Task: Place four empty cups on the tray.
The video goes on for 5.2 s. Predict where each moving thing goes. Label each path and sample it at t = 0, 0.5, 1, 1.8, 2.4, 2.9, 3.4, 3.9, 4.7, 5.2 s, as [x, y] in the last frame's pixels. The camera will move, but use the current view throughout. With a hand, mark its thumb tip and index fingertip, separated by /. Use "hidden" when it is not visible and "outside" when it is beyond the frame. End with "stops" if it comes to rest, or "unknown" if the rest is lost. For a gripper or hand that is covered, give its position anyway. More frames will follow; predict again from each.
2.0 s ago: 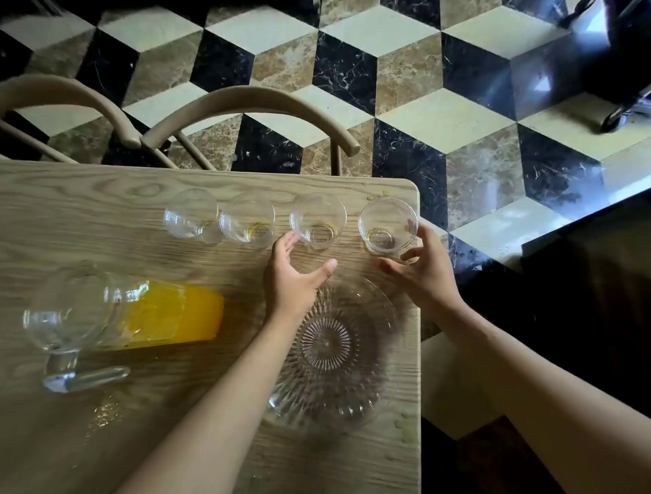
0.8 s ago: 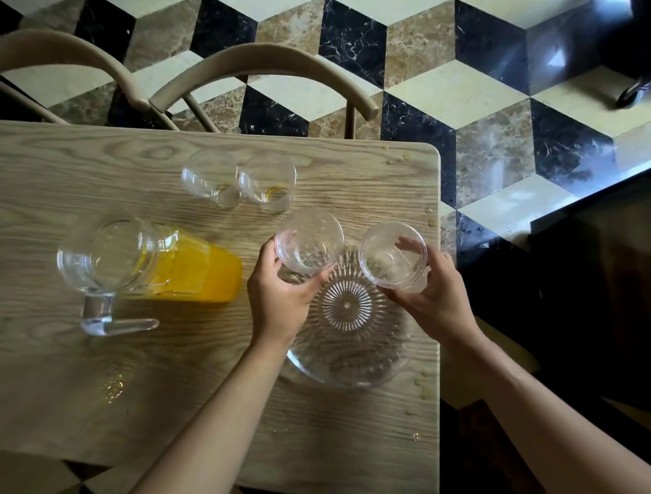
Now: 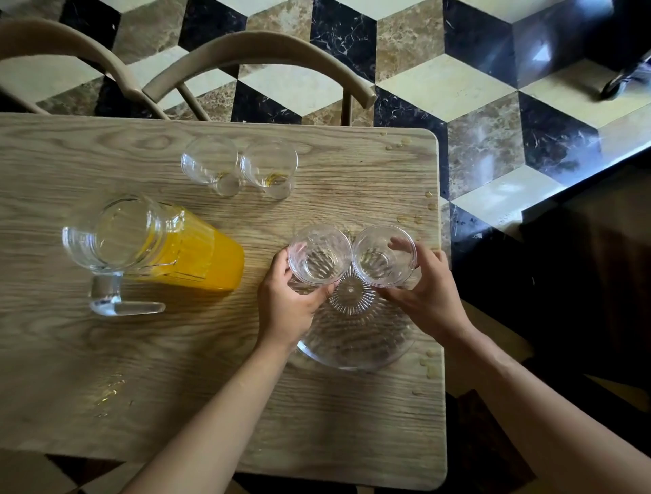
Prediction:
clear plastic cup: [270, 168] [270, 168] [270, 168] [270, 168] [270, 168] [270, 168] [272, 169] [279, 137] [464, 176] [418, 330]
clear plastic cup: [212, 165] [212, 165] [212, 165] [212, 165] [212, 165] [212, 165] [215, 166] [175, 119] [119, 136] [294, 335]
left hand: [339, 284]/[307, 249] [341, 290]/[301, 249] [318, 311]/[265, 260] [169, 273]/[94, 192] [88, 184]/[53, 146] [204, 206]/[186, 165] [229, 200]/[212, 163] [195, 156]/[174, 117] [210, 251]/[120, 128] [317, 369]/[276, 318]
right hand: [375, 291]/[392, 242] [375, 296]/[395, 241] [381, 310]/[431, 229] [305, 262]/[345, 128] [300, 192]/[326, 117] [306, 210]/[307, 156] [281, 206]/[283, 161] [287, 179]/[292, 128] [427, 278]/[444, 158] [400, 368]/[417, 295]

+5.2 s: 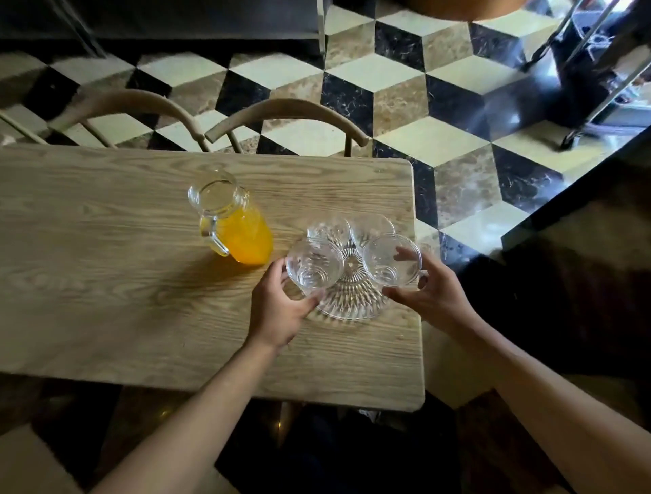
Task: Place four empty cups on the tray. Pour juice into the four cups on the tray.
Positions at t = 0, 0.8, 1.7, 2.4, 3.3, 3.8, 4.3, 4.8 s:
clear plastic cup: [392, 262] [377, 281] stops
clear plastic cup: [314, 265] [322, 280] [326, 280] stops
glass pitcher with handle: [232, 219] [232, 219] [232, 219] [232, 219] [232, 219] [234, 212] [223, 229] [292, 333]
left hand: [328, 293]/[301, 263] [330, 309]/[310, 274] [326, 310]/[299, 267] [282, 337]/[250, 309] [236, 255]/[235, 206] [234, 246]/[243, 211] [238, 275]/[226, 234] [321, 378]/[285, 331]
right hand: [382, 293]/[394, 251] [373, 309]/[384, 275] [374, 313]/[397, 271] [336, 330]/[339, 317] [223, 232]/[214, 239] [223, 233]/[206, 242] [230, 251]/[216, 276] [329, 356]/[321, 388]

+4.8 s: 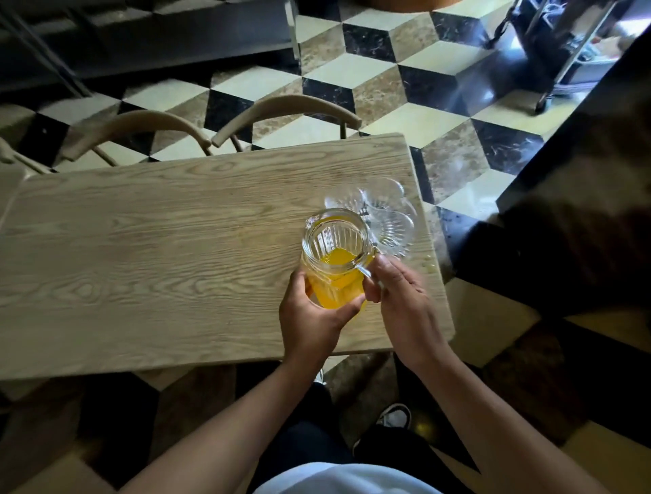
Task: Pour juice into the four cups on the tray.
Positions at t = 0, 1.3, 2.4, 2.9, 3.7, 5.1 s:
glass pitcher with handle: [336, 260] [443, 240] [447, 243] stops
left hand: [364, 300]/[325, 270] [465, 272]/[431, 253] [476, 261]/[445, 251] [476, 256]/[448, 246] [476, 254]/[457, 249] [481, 250]/[470, 251]
right hand: [374, 257]/[373, 282] [456, 212]/[458, 227] [431, 206]/[446, 228] [424, 205]/[441, 227] stops

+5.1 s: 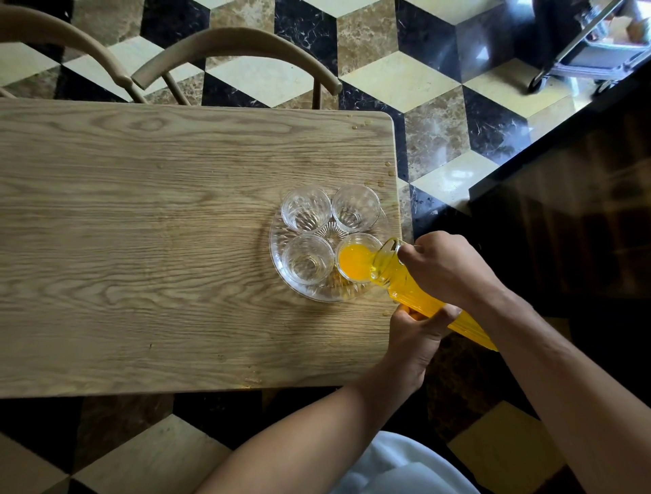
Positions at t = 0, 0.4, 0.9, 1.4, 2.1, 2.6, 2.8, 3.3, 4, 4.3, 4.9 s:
glass pitcher with handle: [427, 291] [427, 293] [422, 282] [430, 254] [432, 220] [429, 216] [428, 217] [432, 217] [432, 219] [432, 217] [416, 205]
left hand: [463, 313]/[447, 298] [459, 314]/[441, 298] [442, 312]/[420, 298] [455, 268]/[429, 265] [467, 216]/[436, 234] [465, 211]/[437, 232] [465, 211]/[438, 234] [470, 210]/[443, 233] [472, 209]/[445, 236] [470, 206]/[440, 233] [447, 194]/[409, 231]
right hand: [402, 242]/[423, 270] [401, 244]/[420, 271] [405, 235]/[421, 261] [413, 203]/[427, 230] [400, 174]/[420, 194] [391, 173]/[414, 186] [389, 175]/[411, 187] [389, 173]/[411, 183] [386, 174]/[408, 188] [391, 173]/[410, 191] [378, 161]/[397, 178]

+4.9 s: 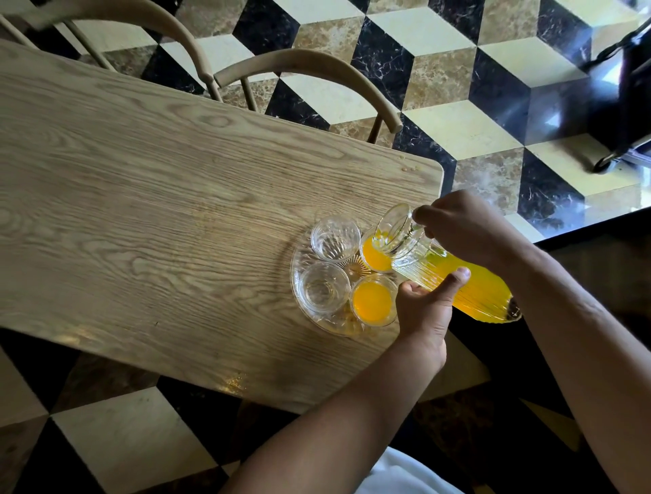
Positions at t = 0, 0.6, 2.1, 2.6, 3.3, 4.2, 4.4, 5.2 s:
glass pitcher with handle: [446, 267] [415, 257] [408, 259] [409, 261] [411, 261] [391, 320] [391, 321] [397, 321]
left hand: [480, 268]/[432, 288] [446, 251]/[418, 273] [443, 250]/[424, 271] [443, 251]/[422, 269] [438, 257]/[399, 280] [421, 328]/[394, 329] [421, 331]/[398, 333] unknown
right hand: [419, 214]/[433, 234] [375, 202]/[393, 221] [368, 204]/[386, 222] [368, 202]/[388, 220] [376, 200]/[395, 220] [356, 262]/[379, 282] [354, 264]/[379, 287] [350, 263]/[368, 284]

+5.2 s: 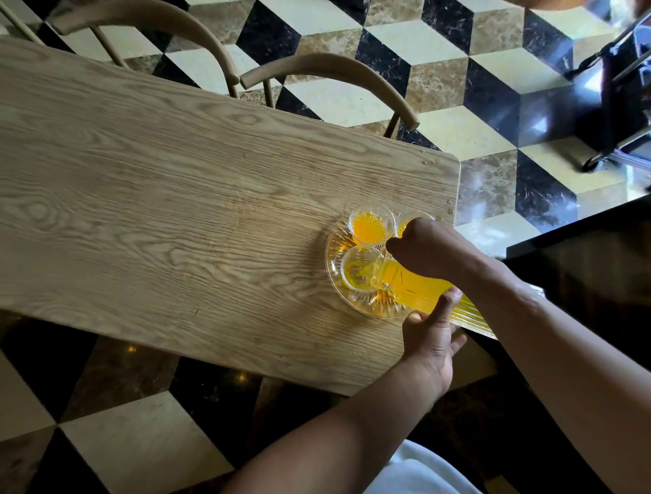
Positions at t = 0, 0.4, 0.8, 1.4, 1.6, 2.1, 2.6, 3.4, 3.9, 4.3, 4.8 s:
glass pitcher with handle: [446, 290] [448, 287] [451, 284] [454, 277] [454, 275] [447, 276] [429, 303] [388, 369] [285, 291] [275, 204] [283, 190]
right hand: [396, 240]/[416, 258] [396, 239]/[414, 253] [395, 237]/[408, 249] [389, 235]/[402, 247] [387, 232]/[400, 244] [385, 230]/[395, 242] [398, 235]/[408, 256] [402, 343]/[390, 379] [272, 278]/[263, 304] [253, 207]/[252, 227] [261, 216]/[251, 199]

